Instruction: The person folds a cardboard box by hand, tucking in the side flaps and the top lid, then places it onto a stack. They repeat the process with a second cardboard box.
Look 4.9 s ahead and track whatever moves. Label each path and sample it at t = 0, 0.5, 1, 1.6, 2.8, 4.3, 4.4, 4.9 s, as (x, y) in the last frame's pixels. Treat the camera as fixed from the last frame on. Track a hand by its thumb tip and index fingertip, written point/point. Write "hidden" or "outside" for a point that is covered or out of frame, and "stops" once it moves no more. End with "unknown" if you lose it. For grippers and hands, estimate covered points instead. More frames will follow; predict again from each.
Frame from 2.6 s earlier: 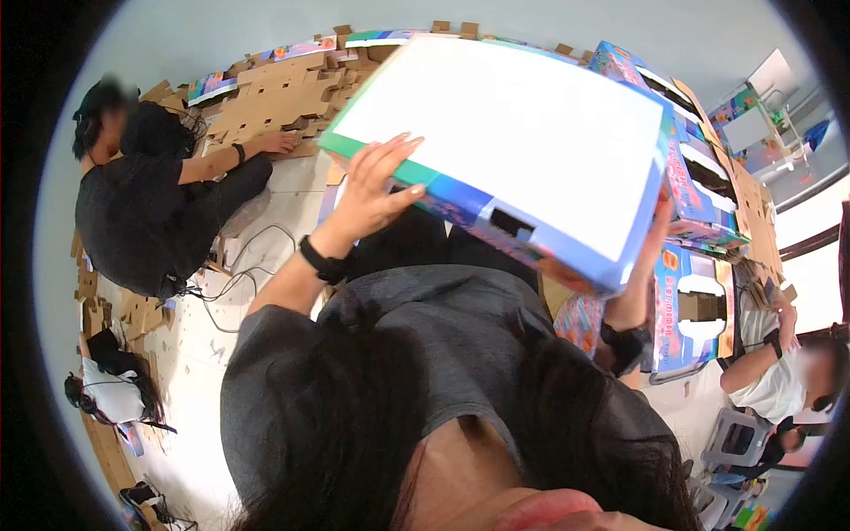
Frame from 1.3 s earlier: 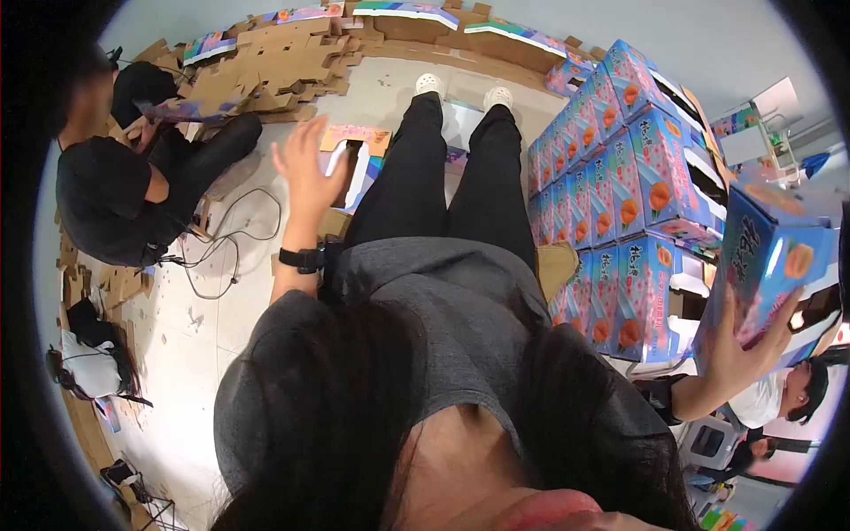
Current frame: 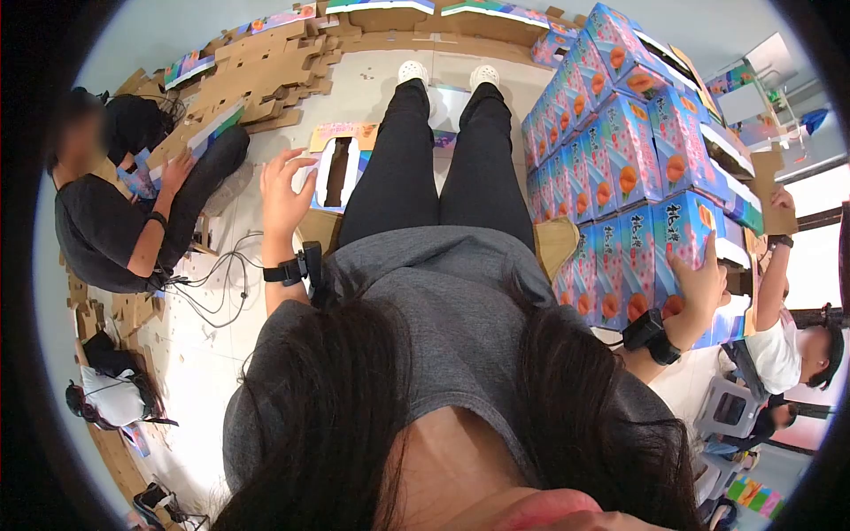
blue peach-print cardboard box: (339, 169) (339, 169) (339, 169) (339, 169) (344, 159) (498, 82) (480, 111) (472, 137)
left hand: (312, 173)/(311, 163) (316, 176)/(315, 166) (318, 178)/(319, 166) (309, 179)/(306, 176) (345, 220)/(340, 200) (495, 222)/(499, 180) (497, 234)/(494, 188) (503, 184)/(480, 78)
right hand: (671, 257)/(712, 231) (672, 252)/(711, 231) (670, 257)/(708, 229) (502, 204)/(506, 135) (447, 173)/(456, 125) (525, 187)/(531, 165) (501, 181)/(511, 149) (480, 167)/(504, 127)

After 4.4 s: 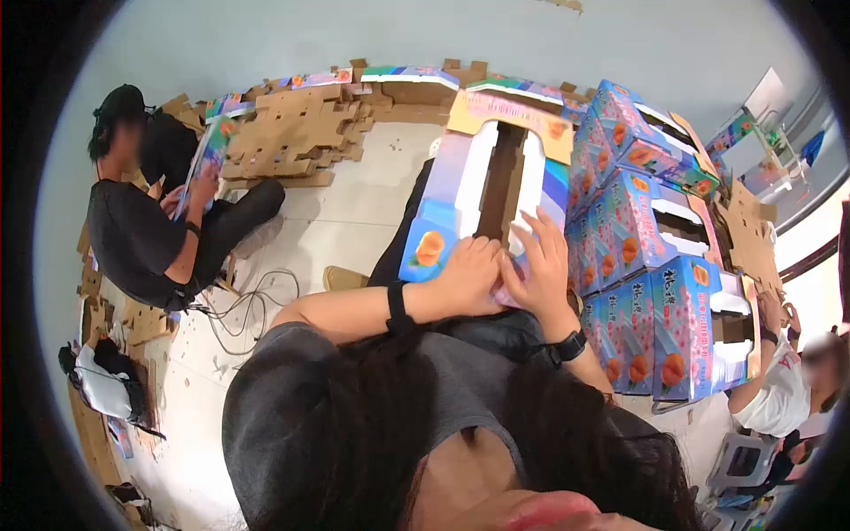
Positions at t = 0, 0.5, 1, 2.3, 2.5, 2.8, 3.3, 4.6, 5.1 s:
blue peach-print cardboard box: (494, 192) (487, 215) (489, 215) (483, 217) (484, 216) (485, 215) (489, 179) (522, 166) (531, 164)
left hand: (506, 301)/(503, 260) (510, 256)/(494, 164) (483, 254)/(477, 207) (425, 196)/(406, 189) (428, 198)/(415, 193) (429, 196)/(423, 209) (410, 218)/(421, 197) (423, 244)/(423, 216) (458, 230)/(438, 197)
right hand: (510, 253)/(518, 225) (493, 241)/(515, 206) (506, 223)/(519, 193) (508, 215)/(523, 191) (525, 202)/(542, 186) (545, 221)/(528, 227) (553, 223)/(561, 192) (545, 229)/(559, 205) (563, 223)/(593, 209)

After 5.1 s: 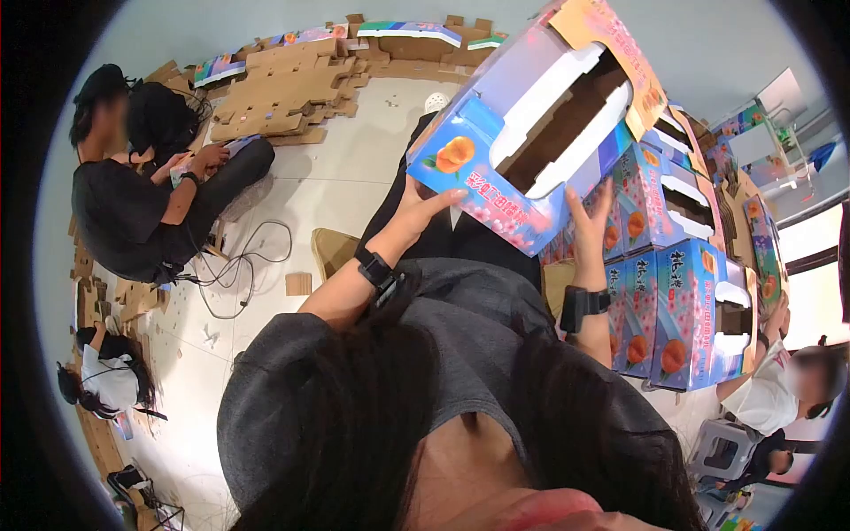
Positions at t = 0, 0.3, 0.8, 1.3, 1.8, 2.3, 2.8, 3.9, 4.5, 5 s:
blue peach-print cardboard box: (542, 126) (541, 124) (547, 114) (687, 122) (689, 176) (685, 182) stops
blue peach-print cardboard box: (219, 154) (219, 154) (219, 154) (219, 154) (219, 154) (219, 154) (219, 154) (347, 195) (333, 158) (398, 89)
left hand: (461, 193)/(438, 156) (454, 194)/(434, 161) (423, 170)/(436, 160) (435, 174)/(459, 178) (445, 179)/(462, 193) (450, 180)/(465, 196) (392, 144)/(401, 145) (373, 224)/(344, 203) (357, 193)/(336, 172) (399, 177)/(408, 104)
right hand: (572, 191)/(604, 179) (485, 220)/(509, 178) (498, 204)/(524, 177) (651, 156)/(683, 138) (664, 194)/(685, 190) (662, 196)/(691, 182) (499, 190)/(528, 147) (466, 197)/(466, 154) (470, 211)/(477, 156) (495, 168)/(510, 134)

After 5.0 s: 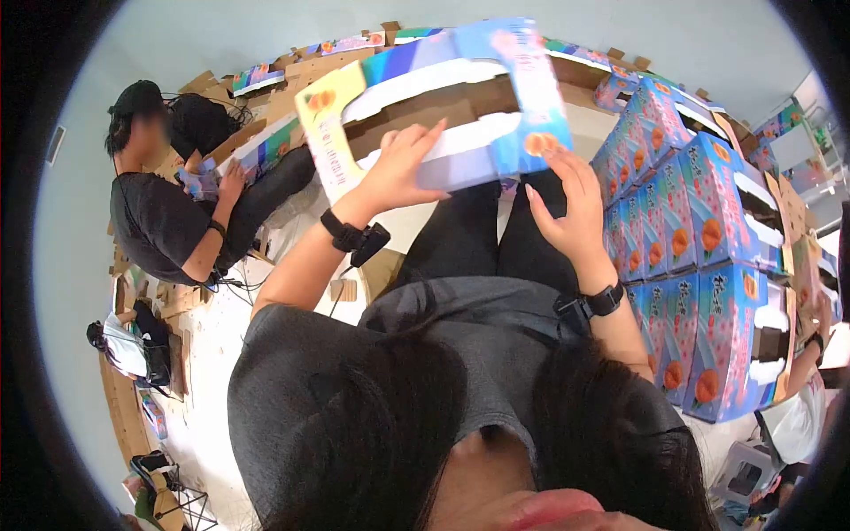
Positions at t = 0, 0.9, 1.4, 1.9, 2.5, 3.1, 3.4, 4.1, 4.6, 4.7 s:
blue peach-print cardboard box: (432, 113) (521, 173) (525, 178) (523, 185) (510, 191) (516, 189) (521, 185) (516, 187) (520, 188) (525, 186)
left hand: (440, 196)/(446, 122) (514, 205)/(500, 186) (518, 202)/(512, 196) (417, 165)/(481, 176) (391, 198)/(437, 156) (408, 162)/(431, 143) (411, 153)/(445, 133) (406, 194)/(434, 145) (415, 160)/(454, 135) (421, 149)/(462, 134)
right hand: (536, 190)/(551, 155) (528, 212)/(546, 204) (519, 235)/(539, 219) (514, 254)/(533, 239) (515, 273)/(524, 263) (514, 270)/(524, 257) (517, 268)/(525, 257) (514, 270)/(525, 258) (516, 265)/(527, 253) (518, 261)/(529, 246)

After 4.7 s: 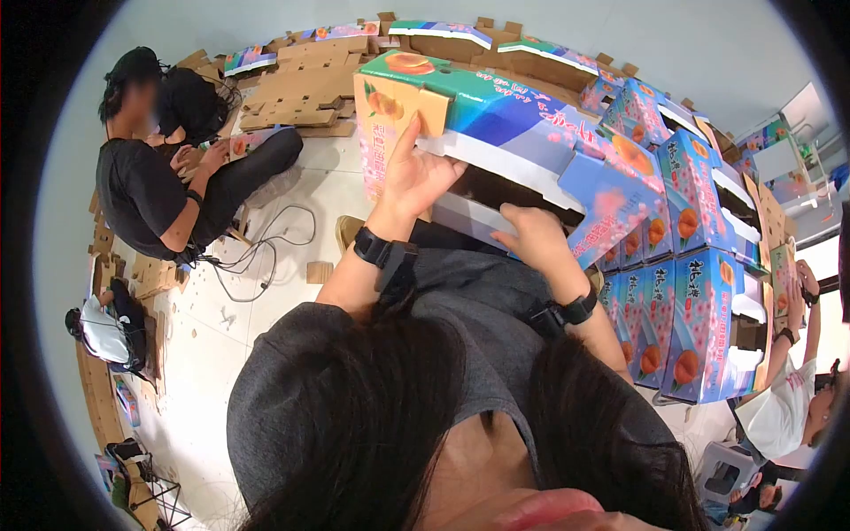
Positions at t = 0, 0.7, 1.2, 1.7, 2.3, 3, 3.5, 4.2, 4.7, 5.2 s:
blue peach-print cardboard box: (507, 157) (503, 133) (570, 112) (569, 115) (553, 91) (686, 94) (677, 106) stops
left hand: (411, 116)/(450, 109) (421, 139)/(395, 117) (485, 216)/(447, 152) (486, 214)/(468, 158) (475, 160)/(456, 125) (471, 173)/(477, 156) (473, 169)/(478, 163) (471, 170)/(476, 167) (463, 215)/(468, 186) (430, 198)/(417, 182)
right hand: (497, 235)/(508, 222) (516, 140)/(517, 144) (535, 123)/(539, 120) (531, 230)/(550, 159) (540, 175)/(541, 125) (659, 79)/(693, 81) (651, 89)/(676, 90) (507, 179)/(520, 151) (530, 188)/(551, 184) (599, 231)/(621, 222)

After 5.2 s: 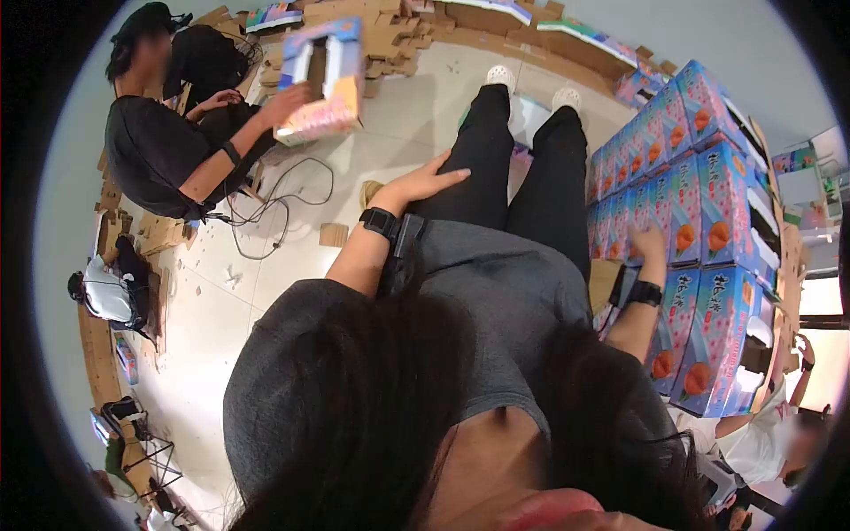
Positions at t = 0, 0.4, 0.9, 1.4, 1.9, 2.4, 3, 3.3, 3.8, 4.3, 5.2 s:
blue peach-print cardboard box: (320, 80) (320, 80) (320, 80) (391, 162) (389, 138) (437, 56) (570, 131) (567, 127) (564, 132) (574, 133) (709, 99)
left hand: (467, 172)/(451, 152) (443, 169)/(441, 157) (436, 84)/(449, 94) (426, 175)/(391, 163) (415, 159)/(389, 147) (446, 116)/(435, 70) (518, 205)/(552, 152) (545, 155)/(548, 141) (537, 120)/(524, 125) (535, 134)/(519, 140) (520, 195)/(497, 107)
right hand: (628, 226)/(649, 221) (629, 224)/(643, 220) (579, 224)/(578, 217) (580, 204)/(575, 203) (577, 204)/(571, 195) (580, 187)/(584, 152) (569, 185)/(590, 165) (559, 172)/(586, 166) (569, 149)/(582, 158) (548, 176)/(579, 172) (579, 145)/(590, 152)

